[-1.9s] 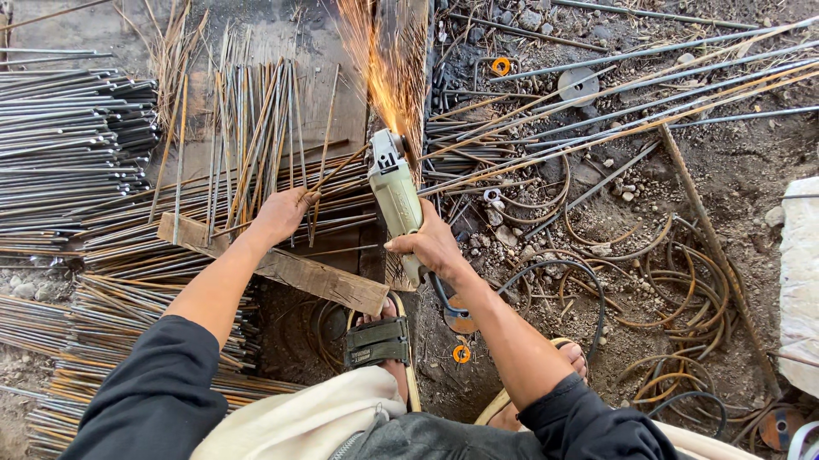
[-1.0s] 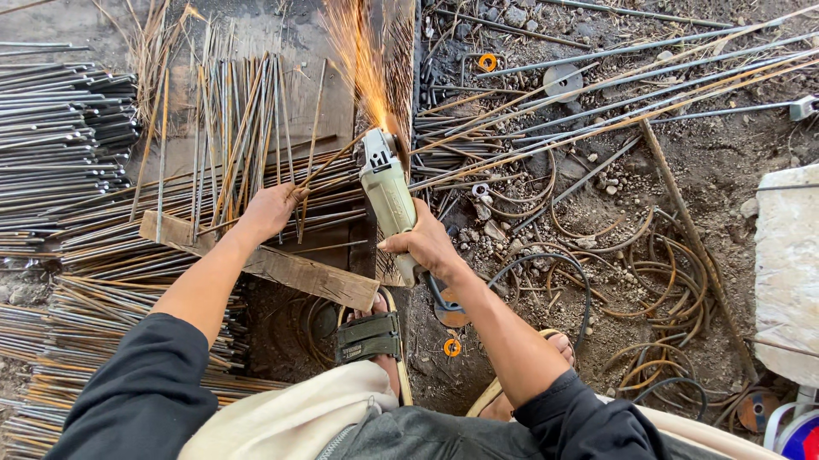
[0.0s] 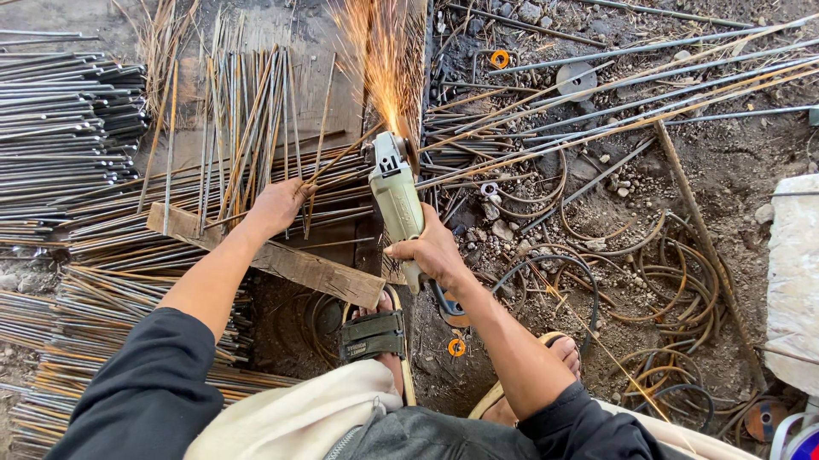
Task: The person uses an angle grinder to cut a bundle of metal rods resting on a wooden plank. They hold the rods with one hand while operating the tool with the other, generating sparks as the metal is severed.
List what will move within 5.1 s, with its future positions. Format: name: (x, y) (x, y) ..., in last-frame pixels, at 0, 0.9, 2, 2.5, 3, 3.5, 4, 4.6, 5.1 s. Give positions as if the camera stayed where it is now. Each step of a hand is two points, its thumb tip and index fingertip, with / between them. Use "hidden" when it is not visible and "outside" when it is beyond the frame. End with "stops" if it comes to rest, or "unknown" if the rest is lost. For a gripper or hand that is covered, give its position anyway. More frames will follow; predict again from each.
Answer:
pale green angle grinder: (397, 202) (397, 201) (392, 192) (393, 193) (394, 196) (395, 196) (395, 201) (445, 152) (755, 203)
bundle of long rusty metal rods: (544, 103) (546, 106) (546, 105) (544, 105) (545, 106) (545, 108) (566, 94) stops
bunch of short rusty rod pieces: hidden hidden hidden hidden hidden hidden (321, 174) (250, 138) (235, 132)
left hand: (317, 184)/(303, 199) (315, 184)/(303, 198) (315, 185)/(301, 201) (316, 186)/(303, 199) (314, 186)/(302, 201) (315, 185)/(300, 201) (315, 186)/(301, 201) (263, 142)/(267, 153) (241, 126)/(243, 142)
right hand: (380, 254)/(409, 208) (381, 250)/(409, 206) (374, 241)/(402, 195) (374, 242)/(403, 197) (380, 245)/(408, 200) (378, 246)/(405, 200) (377, 252)/(406, 206) (435, 223)/(447, 165) (793, 273)/(698, 257)

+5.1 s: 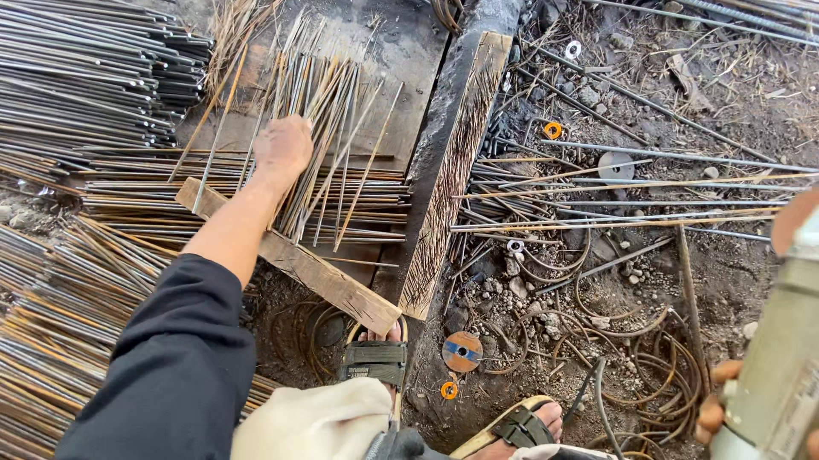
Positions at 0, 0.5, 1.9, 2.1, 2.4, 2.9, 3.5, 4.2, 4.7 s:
pale green angle grinder: (783, 345) outside outside outside outside (612, 326) (437, 236) (433, 235) (431, 243)
bundle of long rusty metal rods: (614, 185) (614, 185) (701, 190) (690, 175) (554, 181) (517, 190) (557, 189) stops
right hand: (812, 421)/(718, 376) outside outside outside outside (606, 389)/(601, 335) (420, 288)/(453, 245) (415, 282)/(450, 239) (414, 290)/(446, 246)

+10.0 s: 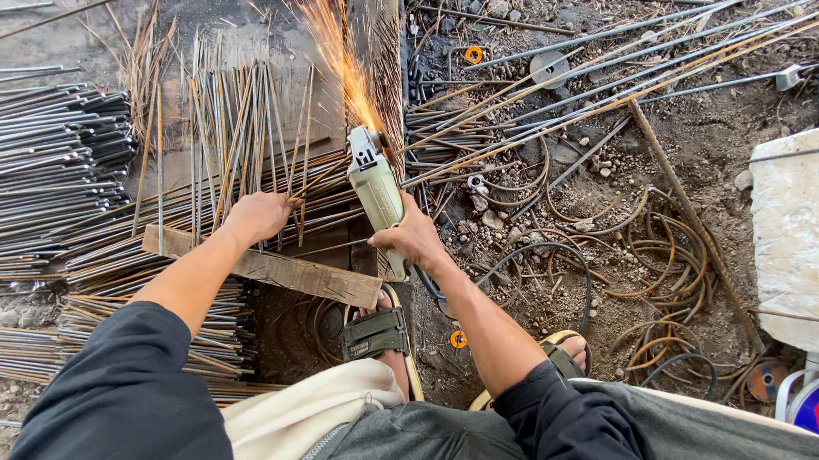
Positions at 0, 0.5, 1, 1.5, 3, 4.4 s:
pale green angle grinder: (376, 193) (380, 202) (379, 201) (376, 194) (375, 198) (659, 103)
bundle of long rusty metal rods: (493, 106) (493, 109) (492, 109) (491, 109) (489, 112) (497, 68)
left hand: (290, 206)/(284, 211) (291, 207)/(283, 214) (291, 206)/(282, 213) (293, 204)/(283, 214) (291, 202)/(283, 210) (260, 119)/(256, 141)
right hand: (372, 243)/(393, 197) (378, 255)/(399, 204) (379, 253)/(397, 202) (374, 246)/(394, 196) (376, 249)/(395, 198) (652, 206)/(604, 148)

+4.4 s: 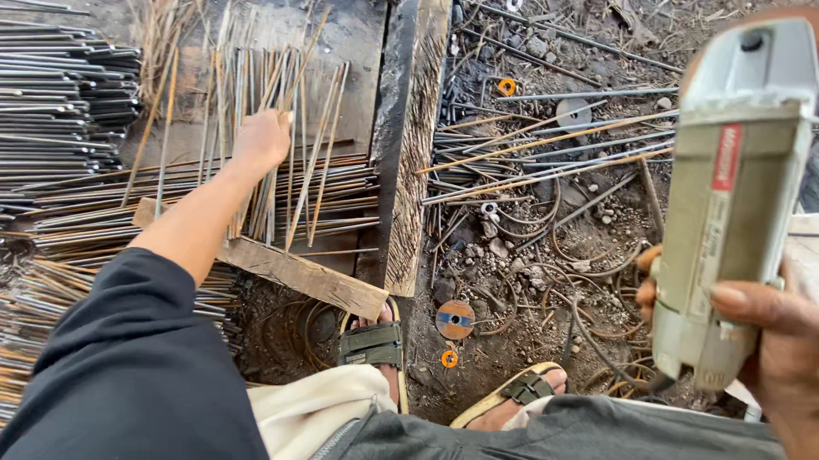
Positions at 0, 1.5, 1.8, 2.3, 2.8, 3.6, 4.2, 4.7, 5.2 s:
pale green angle grinder: (729, 204) (811, 285) (736, 273) (467, 215) (421, 213) (422, 215) (415, 209) stops
bundle of long rusty metal rods: (576, 134) (658, 118) (590, 138) (527, 150) stops
left hand: (291, 113)/(280, 134) (466, 153)/(468, 162) (342, 189)/(326, 199) (316, 203)/(317, 206) (311, 205)/(309, 208) stops
right hand: (716, 299)/(659, 226) outside/(730, 312) (737, 341)/(668, 301) (456, 271)/(476, 221) (417, 265)/(438, 217) (415, 268)/(434, 222) (407, 259)/(428, 215) stops

